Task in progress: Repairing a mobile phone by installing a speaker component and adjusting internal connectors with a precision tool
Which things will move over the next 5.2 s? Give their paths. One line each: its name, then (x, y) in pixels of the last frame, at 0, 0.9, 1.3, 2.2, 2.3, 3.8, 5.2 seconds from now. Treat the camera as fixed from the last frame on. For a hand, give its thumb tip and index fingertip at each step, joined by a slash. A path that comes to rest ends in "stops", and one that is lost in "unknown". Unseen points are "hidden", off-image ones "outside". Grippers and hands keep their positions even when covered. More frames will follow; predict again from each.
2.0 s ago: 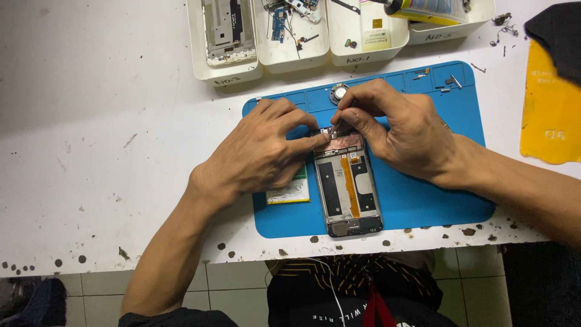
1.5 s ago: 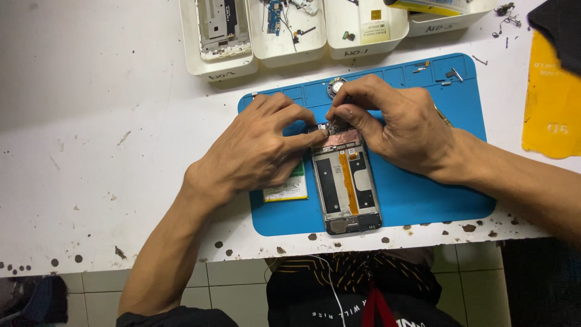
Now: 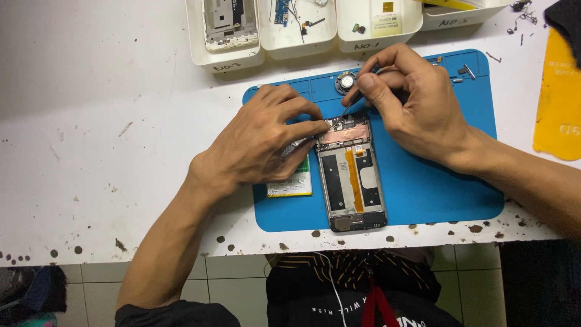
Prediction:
thin precision screwdriver: (357, 96) (357, 94) (371, 90) (351, 116) (351, 117) (381, 91) (375, 105)
tiny dark metal bracket: hidden hidden (337, 126) (337, 126) (337, 126) (338, 126) (326, 119)
left hand: (315, 143)/(328, 125) (315, 145)/(328, 126) (332, 135)/(332, 115) (313, 119)/(317, 110) (313, 121)/(318, 110) (333, 131)/(330, 135) (324, 120)/(324, 123)
right hand: (357, 80)/(360, 75) (356, 80)/(358, 77) (382, 75)/(380, 72) (356, 116)/(361, 100) (355, 115)/(360, 99) (394, 74)/(396, 73) (393, 105)/(401, 91)

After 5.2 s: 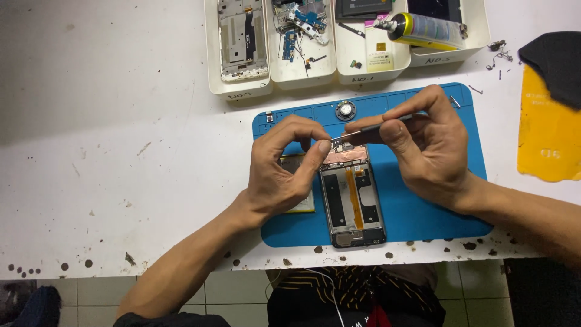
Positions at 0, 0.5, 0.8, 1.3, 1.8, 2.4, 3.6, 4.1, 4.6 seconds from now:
thin precision screwdriver: (370, 131) (361, 118) (364, 115) (360, 124) (348, 133) (346, 134) hidden hidden hidden
tiny dark metal bracket: (328, 142) (325, 145) (298, 124) (299, 122) (298, 123) hidden (297, 123) stops
left hand: (326, 143)/(327, 145) (325, 145)/(321, 124) (300, 131)/(308, 112) (297, 127)/(300, 118) (294, 119)/(292, 119) (296, 120)/(294, 121) (414, 305)/(416, 310) (411, 313)/(403, 311) (404, 305)/(404, 302)
right hand: (386, 131)/(392, 119) (378, 115)/(372, 112) (380, 108)/(376, 108) (366, 121)/(362, 103) (348, 135)/(339, 121) (346, 136)/(336, 124) (338, 147)/(327, 132) (330, 143)/(324, 133) (335, 142)/(325, 135)

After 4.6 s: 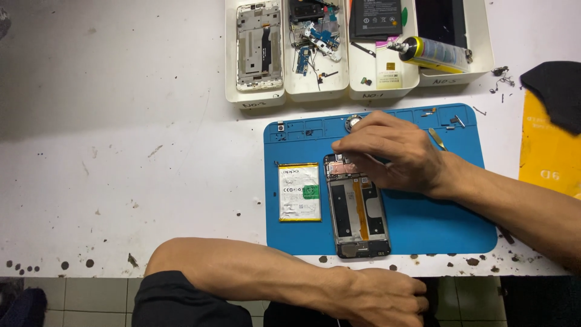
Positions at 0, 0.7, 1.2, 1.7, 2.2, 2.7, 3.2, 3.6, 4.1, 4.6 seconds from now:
left hand: (405, 320)/(404, 317) (409, 312)/(405, 310) (407, 313)/(404, 311) (408, 320)/(400, 313) outside/(399, 321) stops

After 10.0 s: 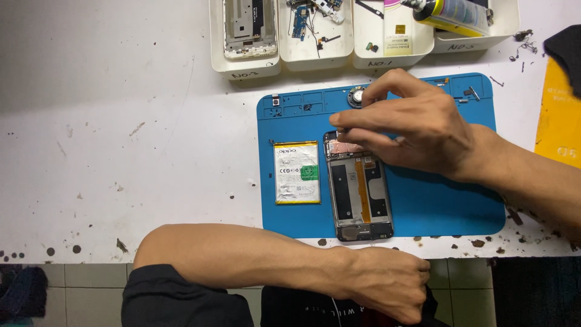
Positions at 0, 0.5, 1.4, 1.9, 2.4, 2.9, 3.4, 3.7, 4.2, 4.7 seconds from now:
thin precision screwdriver: hidden hidden hidden hidden (384, 74) (383, 103) hidden hidden hidden hidden
left hand: (412, 302)/(400, 298) (410, 301)/(399, 297) (411, 301)/(400, 297) (411, 301)/(399, 299) (408, 301)/(398, 298) (364, 178)/(362, 165) (323, 124)/(350, 98) (329, 121)/(352, 99) (332, 125)/(354, 99) (333, 126)/(353, 99)
right hand: (343, 140)/(341, 122) (353, 130)/(343, 118) (349, 137)/(337, 125) (343, 135)/(341, 119) (396, 71)/(392, 53) (380, 110)/(376, 96) (388, 127)/(372, 106) (385, 133)/(370, 112) (390, 130)/(374, 115) (393, 133)/(376, 117)

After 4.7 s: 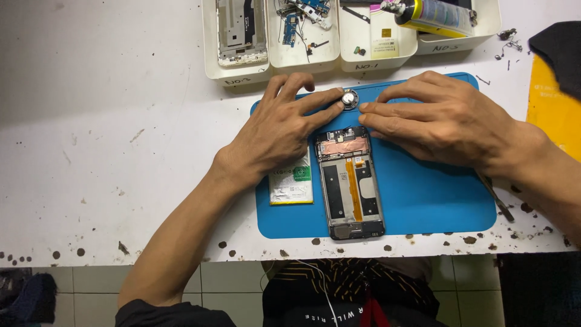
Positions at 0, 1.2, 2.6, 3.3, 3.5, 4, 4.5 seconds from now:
left hand: (325, 127)/(342, 101) (316, 135)/(341, 126) (328, 143)/(342, 137) (332, 143)/(342, 137) (336, 142)/(341, 138) (332, 147)/(343, 139) (339, 140)/(342, 140)
right hand: (381, 132)/(364, 118) (364, 143)/(352, 123) (362, 150)/(356, 135) (361, 149)/(359, 137) (360, 149)/(365, 137) (361, 153)/(353, 139) (363, 149)/(357, 139)

